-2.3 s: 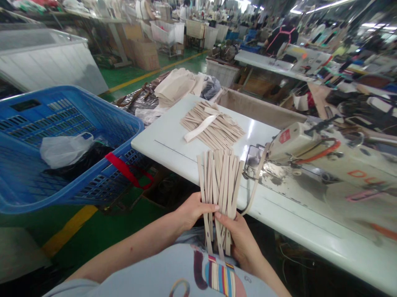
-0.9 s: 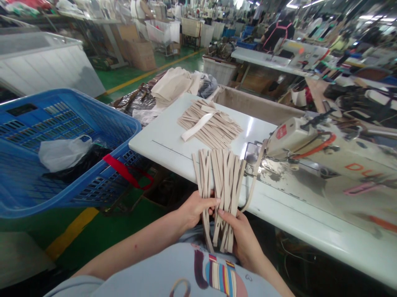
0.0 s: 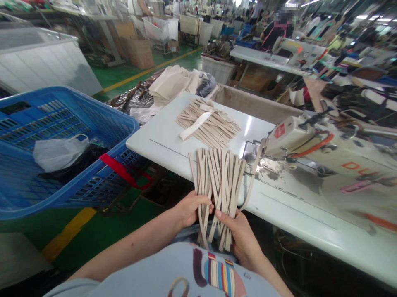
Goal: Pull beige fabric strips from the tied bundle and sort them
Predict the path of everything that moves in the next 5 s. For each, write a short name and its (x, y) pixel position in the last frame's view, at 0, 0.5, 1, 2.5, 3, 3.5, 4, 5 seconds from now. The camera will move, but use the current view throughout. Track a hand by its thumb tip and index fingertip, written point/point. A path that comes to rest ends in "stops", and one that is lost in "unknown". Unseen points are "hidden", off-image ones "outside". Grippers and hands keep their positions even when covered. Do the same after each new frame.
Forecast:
left hand: (210, 204)/(213, 201) (221, 206)/(217, 203) (214, 203)/(214, 200) (218, 201)/(217, 198) (217, 202)/(215, 199) (222, 204)/(221, 196) (216, 205)/(216, 198) (217, 202)/(217, 196)
right hand: (217, 210)/(217, 204) (215, 209)/(216, 204) (220, 208)/(218, 205) (220, 208)/(219, 203) (223, 207)/(222, 200) (219, 208)/(219, 200) (222, 208)/(220, 202) (227, 207)/(224, 203)

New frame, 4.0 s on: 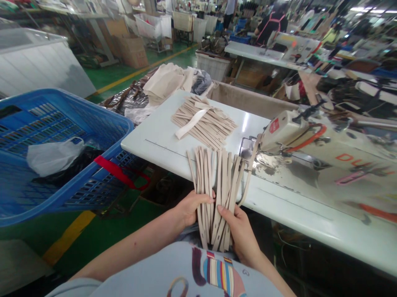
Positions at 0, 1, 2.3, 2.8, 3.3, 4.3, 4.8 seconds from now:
bunch of beige fabric strips: (215, 195) (215, 195) (217, 196) (216, 195) (216, 196) (214, 197) (206, 193)
left hand: (213, 202)/(213, 195) (214, 200)/(214, 194) (214, 203)/(215, 196) (220, 205)/(220, 196) (216, 205)/(217, 200) (220, 206)/(219, 200) (218, 200)/(218, 193)
right hand: (219, 205)/(217, 199) (224, 203)/(221, 200) (223, 204)/(221, 197) (218, 205)/(219, 200) (221, 205)/(218, 201) (228, 201)/(219, 199) (211, 205)/(209, 190)

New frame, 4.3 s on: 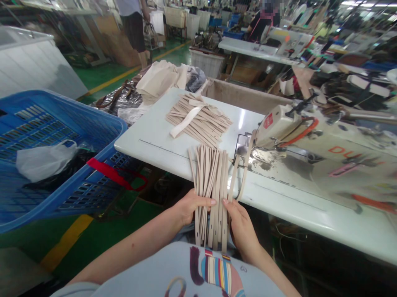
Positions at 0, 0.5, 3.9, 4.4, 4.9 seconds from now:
bunch of beige fabric strips: (211, 195) (202, 191) hidden hidden hidden
right hand: (224, 198)/(216, 196) (208, 202)/(205, 187) outside (203, 146)/(213, 121) (197, 142)/(202, 132)

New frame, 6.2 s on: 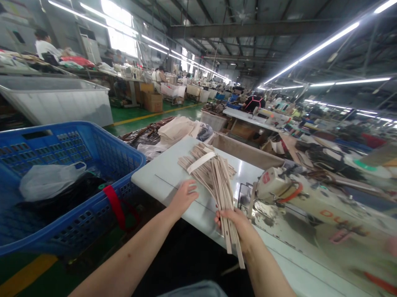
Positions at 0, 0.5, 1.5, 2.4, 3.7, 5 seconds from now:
bunch of beige fabric strips: (226, 208) (220, 236) (216, 240) stops
left hand: (200, 192)/(197, 179) (213, 237)/(212, 236) (212, 245)/(208, 245) (212, 247)/(211, 243) (212, 251)/(212, 249) (217, 250)/(213, 248)
right hand: (218, 210)/(218, 211) (212, 244)/(210, 235) (212, 254)/(208, 247) (211, 254)/(210, 245) (213, 253)/(210, 244) (215, 250)/(211, 247)

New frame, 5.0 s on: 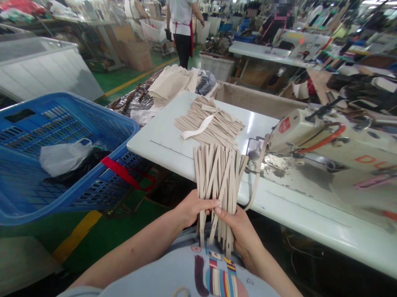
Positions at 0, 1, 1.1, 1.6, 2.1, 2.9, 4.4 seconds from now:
right hand: (219, 205)/(215, 201) (220, 206)/(218, 201) (219, 206)/(218, 200) (218, 207)/(217, 200) (219, 206)/(217, 201) (221, 206)/(218, 200) (227, 205)/(222, 201)

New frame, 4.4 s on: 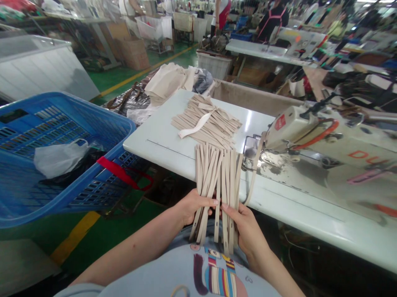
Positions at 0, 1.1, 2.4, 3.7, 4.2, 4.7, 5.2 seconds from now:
bunch of beige fabric strips: (216, 195) (216, 194) (217, 196) (210, 193) (183, 180) (185, 170) (174, 175)
left hand: (221, 203)/(219, 199) (221, 204)/(219, 199) (219, 202)/(219, 197) (222, 202)/(223, 195) (192, 171)/(190, 167) (192, 161)/(191, 153) (179, 171)/(179, 162)
right hand: (224, 202)/(220, 198) (220, 206)/(219, 199) (229, 203)/(222, 201) (217, 206)/(213, 194) (227, 149)/(227, 145) (217, 160)/(213, 162) (213, 146)/(220, 134)

